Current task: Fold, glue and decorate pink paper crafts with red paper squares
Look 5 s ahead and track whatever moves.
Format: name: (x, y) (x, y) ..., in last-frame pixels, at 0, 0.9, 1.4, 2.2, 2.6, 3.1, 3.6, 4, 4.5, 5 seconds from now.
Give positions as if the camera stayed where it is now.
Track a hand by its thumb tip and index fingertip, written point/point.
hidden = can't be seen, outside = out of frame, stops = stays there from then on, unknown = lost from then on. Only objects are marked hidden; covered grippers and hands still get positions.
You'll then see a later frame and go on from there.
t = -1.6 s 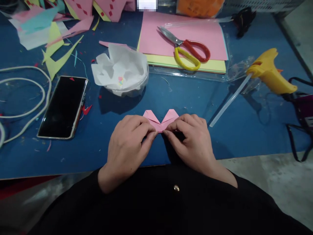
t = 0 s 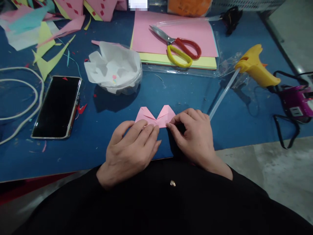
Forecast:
left hand: (159, 139)/(161, 128) (162, 141)/(163, 128) (160, 141)/(162, 129) (151, 129)/(149, 128) (145, 124)/(143, 129) (140, 124)/(135, 129) (135, 125)/(129, 131) (137, 146)/(145, 133) (138, 153)/(141, 134) (150, 154)/(153, 136)
right hand: (170, 123)/(172, 126) (182, 121)/(180, 125) (177, 136)/(168, 127) (158, 156)/(159, 128) (155, 158)/(155, 128) (152, 157)/(151, 128) (148, 160)/(144, 127) (147, 159)/(145, 127) (154, 158)/(156, 127) (167, 148)/(169, 126)

